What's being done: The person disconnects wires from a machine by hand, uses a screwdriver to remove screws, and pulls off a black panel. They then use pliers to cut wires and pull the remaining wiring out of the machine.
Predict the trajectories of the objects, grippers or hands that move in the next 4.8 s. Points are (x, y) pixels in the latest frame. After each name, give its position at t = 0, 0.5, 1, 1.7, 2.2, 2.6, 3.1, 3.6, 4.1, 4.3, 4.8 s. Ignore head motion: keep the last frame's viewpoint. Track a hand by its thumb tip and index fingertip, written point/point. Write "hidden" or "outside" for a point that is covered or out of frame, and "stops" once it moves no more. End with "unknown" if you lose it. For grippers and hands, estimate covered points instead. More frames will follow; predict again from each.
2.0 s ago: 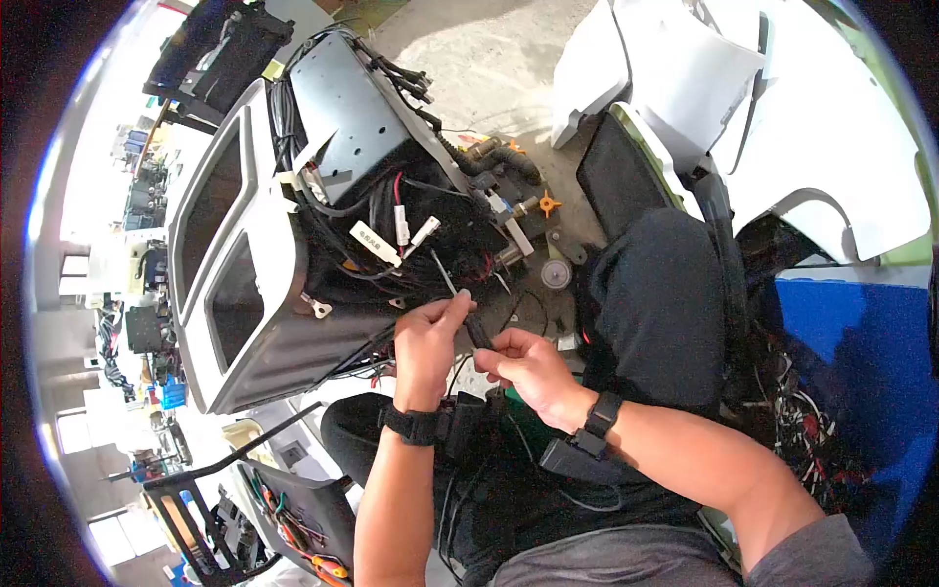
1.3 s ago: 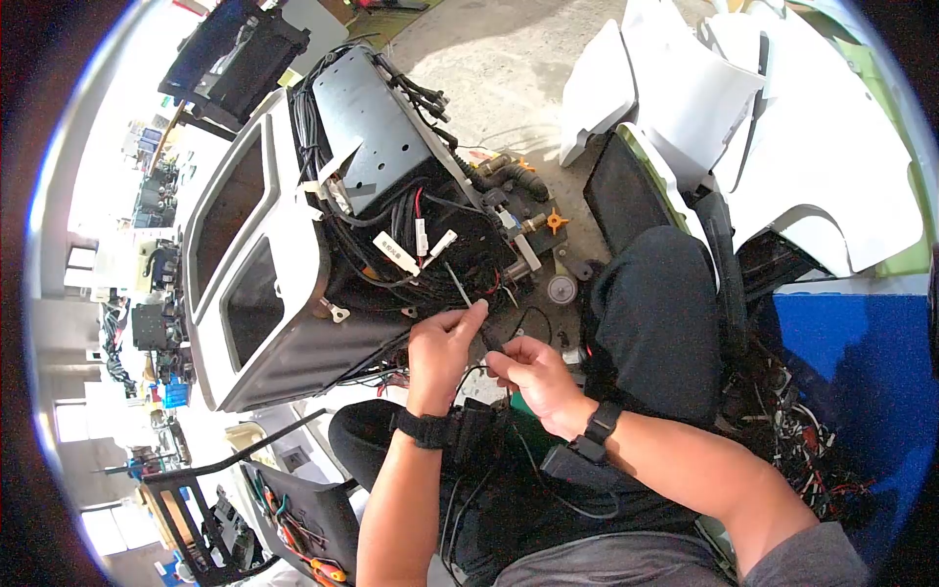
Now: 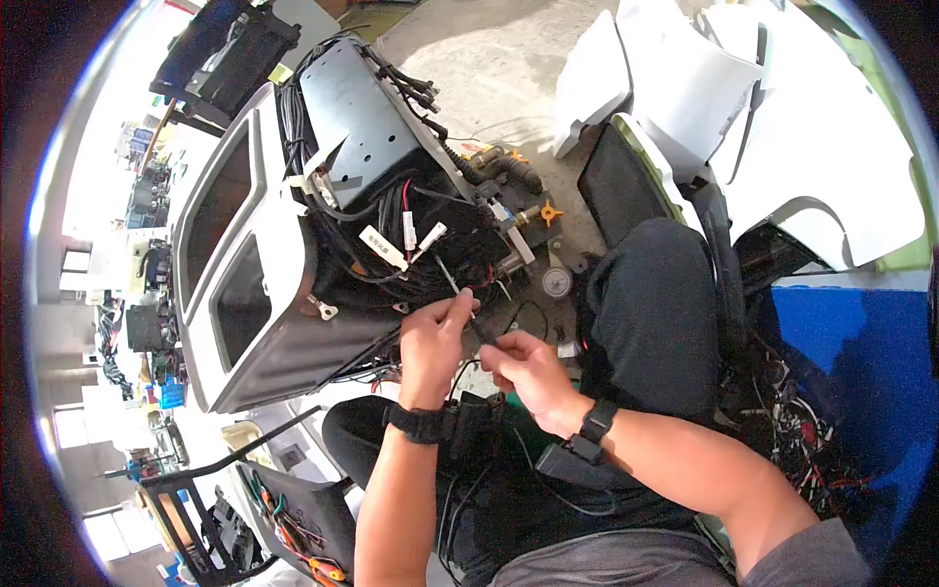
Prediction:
black-handled screwdriver: (468, 311) (471, 311) (470, 309) (470, 310) (474, 309) (473, 308) (477, 309) (499, 308) (512, 287) stops
left hand: (467, 292)/(473, 305) (473, 298)/(472, 312) (467, 295)/(472, 309) (466, 296)/(471, 305) (470, 300)/(471, 312) (469, 298)/(477, 305) (472, 294)/(478, 308) (458, 290)/(486, 282) (501, 263)/(506, 269) (499, 260)/(505, 266) (495, 258)/(505, 263)
right hand: (498, 334)/(488, 349) (499, 336)/(492, 351) (497, 336)/(486, 353) (496, 341)/(490, 358) (498, 335)/(492, 356) (504, 335)/(494, 347) (495, 340)/(499, 335) (517, 335)/(517, 332) (539, 309)/(525, 323) (540, 302)/(526, 319) (545, 291)/(519, 317)

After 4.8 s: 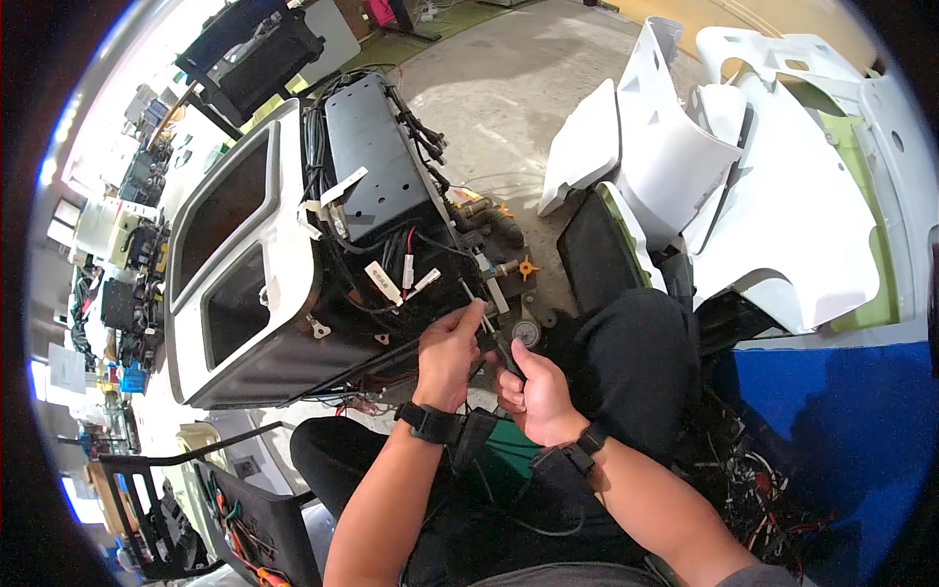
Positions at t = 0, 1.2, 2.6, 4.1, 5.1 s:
left hand: (477, 305)/(484, 310) (475, 329)/(484, 335) (490, 324)/(491, 339) stops
right hand: (518, 340)/(492, 360) (507, 336)/(497, 355) (496, 350)/(509, 342) (495, 340)/(494, 349) (500, 340)/(492, 352)

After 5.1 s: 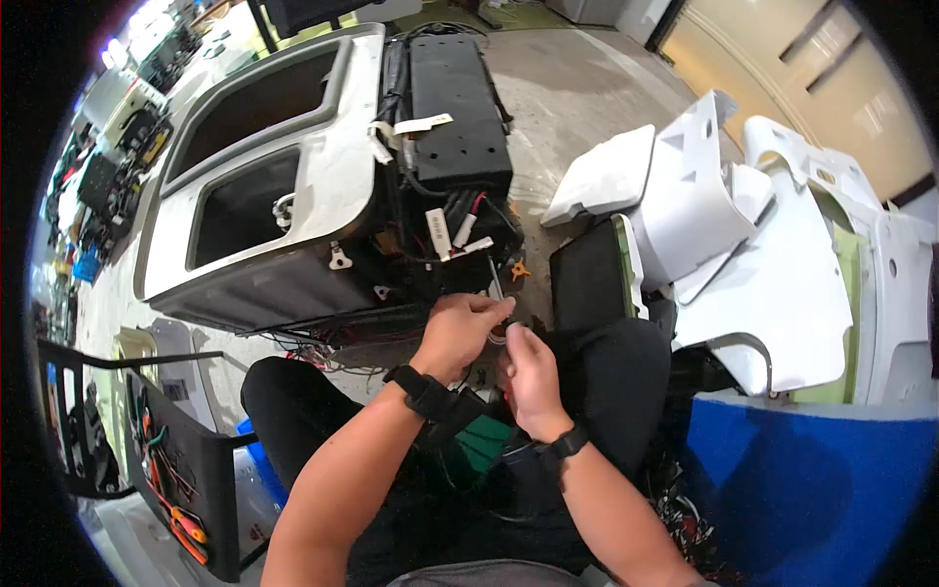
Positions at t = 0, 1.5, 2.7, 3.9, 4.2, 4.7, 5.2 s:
left hand: (510, 305)/(500, 316) (509, 299)/(505, 317) (508, 310)/(494, 319) (517, 322)/(497, 329) (513, 320)/(493, 336) (513, 318)/(502, 331) (508, 320)/(510, 329)
right hand: (513, 327)/(499, 337) (529, 333)/(506, 352) (502, 345)/(498, 349) (509, 341)/(501, 343) (512, 340)/(503, 345) (522, 338)/(503, 348) (522, 337)/(497, 349)

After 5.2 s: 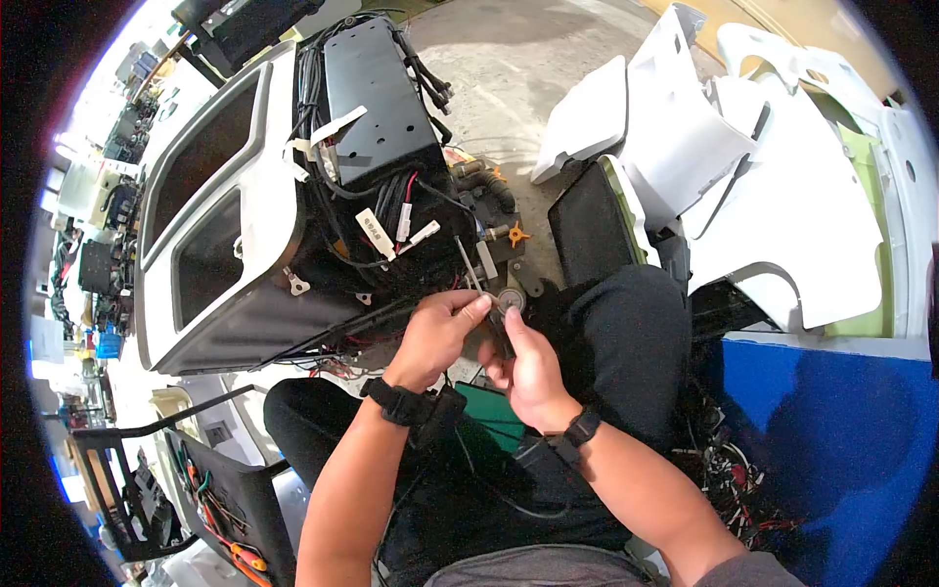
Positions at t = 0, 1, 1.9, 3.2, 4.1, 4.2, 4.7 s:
left hand: (489, 300)/(497, 308) (487, 287)/(483, 299) (487, 285)/(479, 294) (484, 282)/(479, 292) (481, 280)/(480, 292) (479, 283)/(480, 296) (483, 278)/(485, 290)

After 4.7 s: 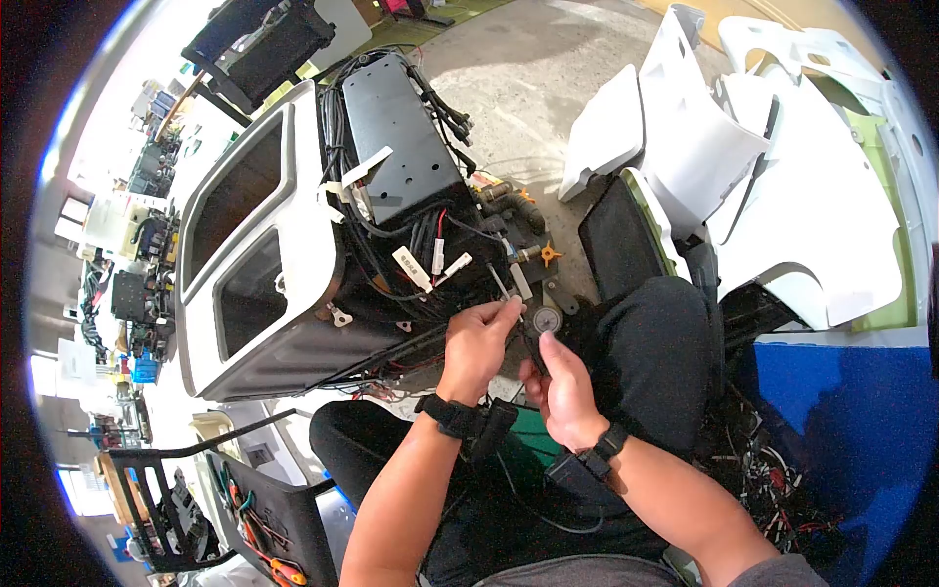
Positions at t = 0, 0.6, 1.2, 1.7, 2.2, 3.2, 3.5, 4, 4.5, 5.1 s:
left hand: (516, 302)/(519, 312) (511, 304)/(509, 319) (516, 308)/(510, 323) (513, 304)/(517, 315) (514, 305)/(519, 319) (502, 284)/(508, 284) (490, 272)/(491, 276) (490, 272)/(491, 273) (488, 269)/(488, 284) (485, 271)/(483, 291)
right hand: (542, 338)/(527, 348) (519, 344)/(516, 357) (521, 347)/(526, 353) (526, 347)/(528, 347) (531, 343)/(521, 355) (539, 344)/(531, 349) stops

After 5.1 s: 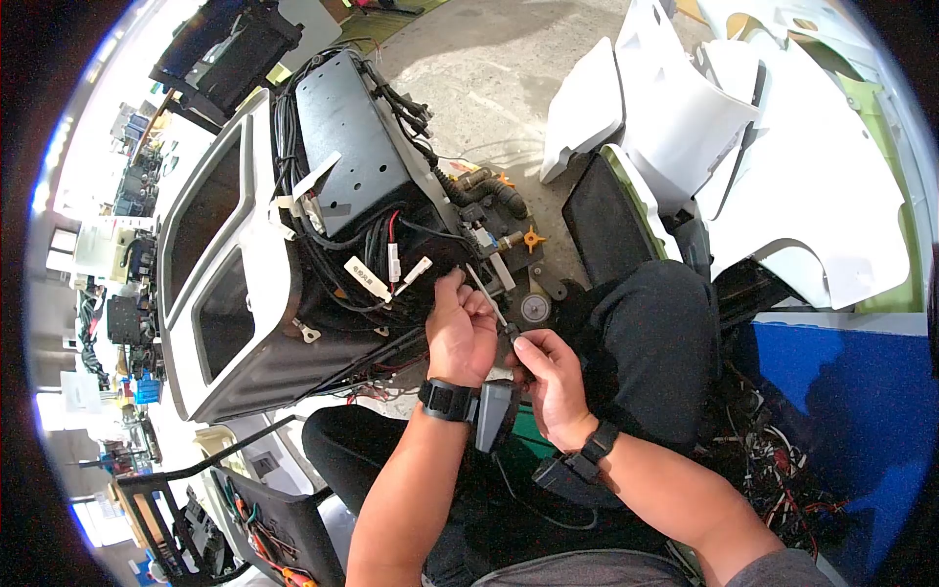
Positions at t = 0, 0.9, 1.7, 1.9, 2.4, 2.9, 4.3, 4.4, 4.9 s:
black-handled screwdriver: (503, 321) (507, 321) (470, 343) (466, 347) (474, 360) (513, 347) (499, 269) (509, 268) (541, 265)
small screw: (459, 270) hidden (336, 542) hidden hidden hidden hidden hidden hidden
left hand: (456, 269)/(454, 290) (430, 352)/(447, 329) (323, 536)/(325, 534) (355, 541)/(357, 537) (355, 537)/(348, 537) (314, 534)/(305, 529) (306, 335)/(316, 324) (305, 331)/(313, 328) (311, 336)/(323, 328)
right hand: (520, 340)/(516, 342) (528, 338)/(523, 343) (491, 353)/(483, 358) (486, 360)/(481, 361) (494, 371)/(494, 383) (536, 363)/(527, 370) (481, 291)/(485, 303) (491, 292)/(494, 303) (520, 288)/(519, 299)

